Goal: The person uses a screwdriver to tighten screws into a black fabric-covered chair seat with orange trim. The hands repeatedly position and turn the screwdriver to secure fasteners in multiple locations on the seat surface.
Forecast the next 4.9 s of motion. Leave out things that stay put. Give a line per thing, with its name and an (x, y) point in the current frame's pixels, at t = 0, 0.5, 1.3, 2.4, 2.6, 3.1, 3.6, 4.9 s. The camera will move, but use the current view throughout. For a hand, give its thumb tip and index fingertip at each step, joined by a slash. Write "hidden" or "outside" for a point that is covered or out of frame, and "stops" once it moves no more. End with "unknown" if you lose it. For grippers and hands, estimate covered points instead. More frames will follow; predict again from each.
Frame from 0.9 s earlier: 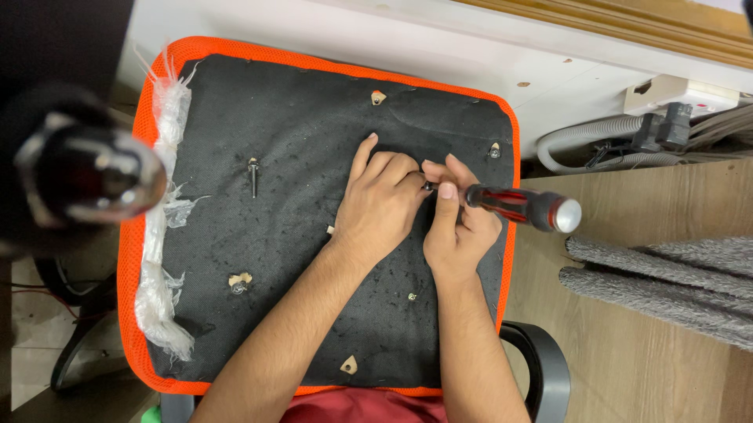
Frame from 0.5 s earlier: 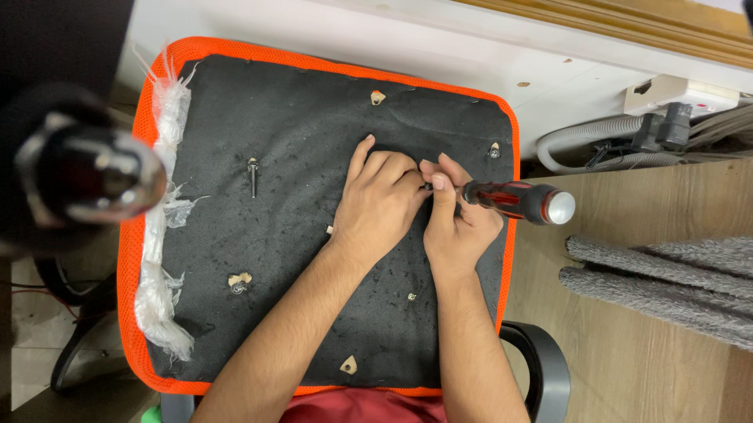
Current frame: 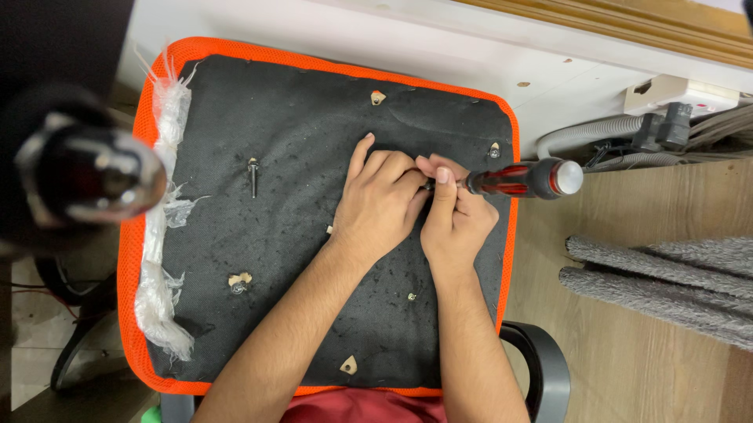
red and black screwdriver: (504, 181) (503, 181) (485, 162) (483, 191) (492, 180) (515, 160) (469, 149) (343, 128)
left hand: (424, 190)/(423, 178) (424, 188)/(422, 180) (425, 188)/(423, 176) (423, 192)/(423, 180) (423, 193)/(423, 179) (423, 191)/(420, 183) (423, 188)/(423, 181) (396, 166)/(386, 145)
right hand: (444, 168)/(433, 160) (447, 173)/(440, 154) (437, 176)/(428, 165) (439, 182)/(432, 170) (438, 175)/(446, 170) (448, 178)/(447, 167) (437, 176)/(437, 172) (411, 191)/(421, 172)

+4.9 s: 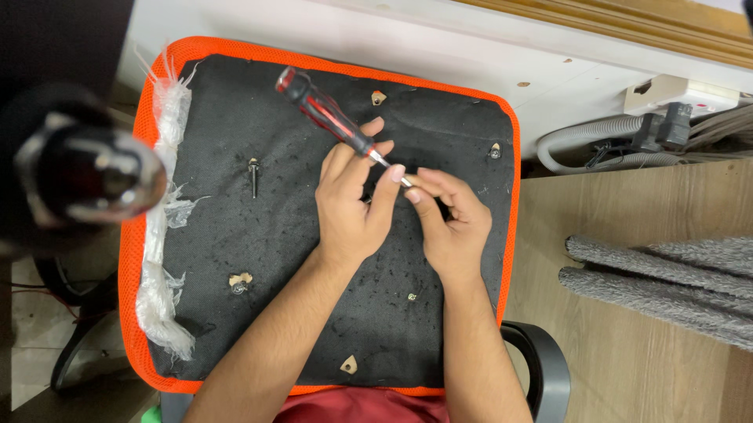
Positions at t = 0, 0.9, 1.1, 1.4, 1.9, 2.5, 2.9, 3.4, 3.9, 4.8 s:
red and black screwdriver: (344, 129) (405, 132) (408, 135) (410, 135) (376, 141) stops
left hand: (396, 167)/(387, 146) (403, 177)/(391, 190) (406, 179)/(394, 190) (407, 180)/(393, 191) (371, 181)/(360, 190) (371, 190)/(358, 157) (395, 204)/(396, 174) (404, 208)/(407, 173) (413, 209)/(420, 173) (413, 216)/(428, 187)

